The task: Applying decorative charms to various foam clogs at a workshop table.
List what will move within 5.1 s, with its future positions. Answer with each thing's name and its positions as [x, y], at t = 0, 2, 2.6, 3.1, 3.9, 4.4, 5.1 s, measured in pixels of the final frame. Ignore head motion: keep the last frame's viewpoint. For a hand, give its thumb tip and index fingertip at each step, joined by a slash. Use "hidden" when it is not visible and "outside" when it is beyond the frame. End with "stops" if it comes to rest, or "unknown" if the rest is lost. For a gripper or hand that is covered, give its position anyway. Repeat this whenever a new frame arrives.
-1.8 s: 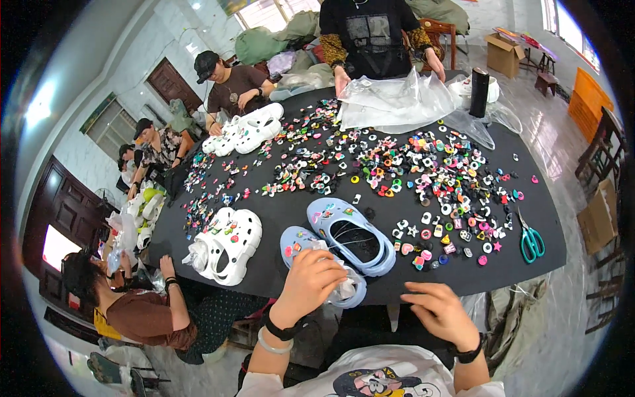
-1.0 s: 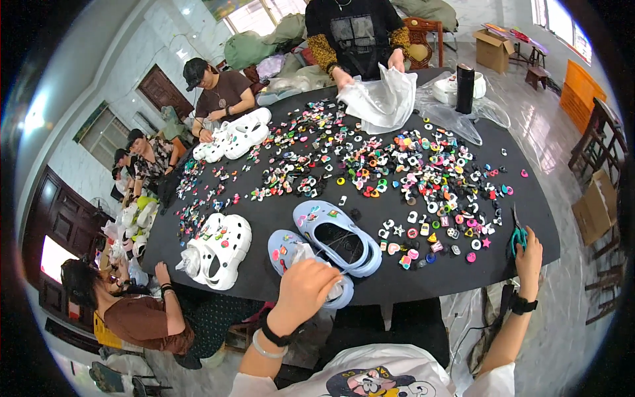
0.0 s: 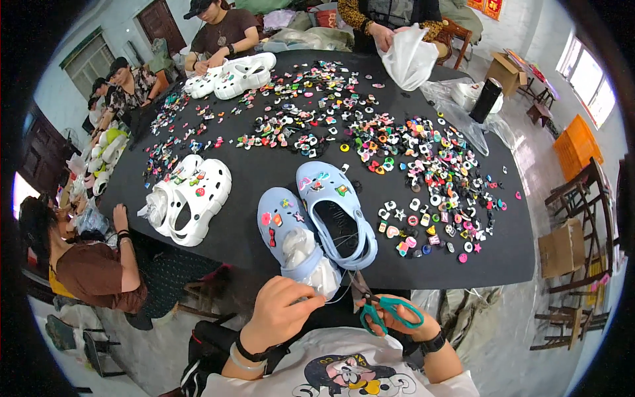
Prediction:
teal-handled scissors: [377, 304] [521, 231] [505, 242] [506, 249] stops
blue clog with plastic stuffing: [295, 241] [295, 241] [293, 233] [296, 228] [309, 249] [312, 201] [320, 208]
blue clog with black insole: [335, 213] [335, 213] [335, 213] [335, 213] [347, 211] [261, 225] [274, 214]
left hand: [312, 308]/[321, 301] [265, 388]/[268, 388] [317, 278]/[308, 232] [326, 257]/[311, 233] [309, 225]/[309, 218] [290, 203]/[278, 202] [302, 199]/[307, 188]
right hand: [401, 305]/[358, 302] [524, 224]/[525, 206] [507, 253]/[515, 239] [448, 256]/[456, 239] [367, 309]/[369, 285] [354, 304]/[354, 277] [352, 302]/[348, 276]

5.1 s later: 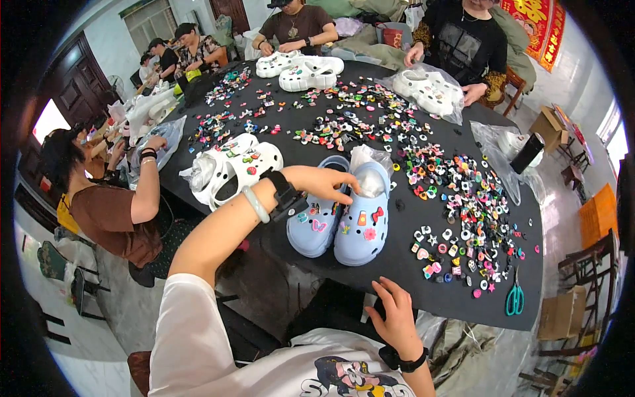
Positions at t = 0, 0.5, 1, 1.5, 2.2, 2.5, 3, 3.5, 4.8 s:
blue clog with plastic stuffing: [363, 215] [377, 243] [377, 241] [375, 243] [390, 251] [388, 251] [389, 253] [390, 253] [391, 260]
blue clog with black insole: [317, 210] [330, 253] [326, 254] [330, 250] [340, 247] stops
left hand: [349, 203]/[356, 194] [364, 239]/[359, 233] [323, 267]/[327, 225] [345, 311]/[298, 256] [340, 307]/[309, 253] [331, 293]/[325, 275] [328, 285]/[323, 271] [328, 277]/[317, 271] [333, 293]/[319, 266]
right hand: [370, 310]/[375, 284] [386, 314]/[395, 288] [380, 307]/[409, 270] [368, 294]/[405, 249] [373, 300]/[390, 282] [379, 287]/[390, 282] [390, 296]/[386, 285] [395, 298]/[397, 289] [388, 297]/[410, 293]

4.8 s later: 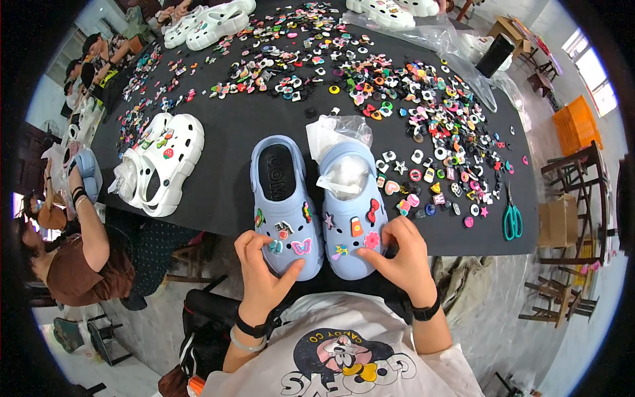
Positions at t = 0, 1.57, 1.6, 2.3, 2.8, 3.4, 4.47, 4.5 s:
blue clog with black insole: [285, 208] [291, 209] [291, 209] [290, 208] [292, 208] [287, 210] [264, 225] [263, 226]
left hand: [296, 263]/[267, 238] [280, 222]/[265, 212] [280, 221]/[266, 211] [263, 210]/[263, 205] [277, 228]/[270, 212] [272, 224]/[267, 203] [264, 254]/[248, 257] [262, 254]/[248, 257]
right hand: [361, 253]/[387, 242] [379, 210]/[388, 208] [377, 210]/[387, 207] [371, 212]/[386, 206] [377, 209]/[391, 205] [385, 203]/[390, 202] [270, 267]/[285, 252] [268, 266]/[282, 251]

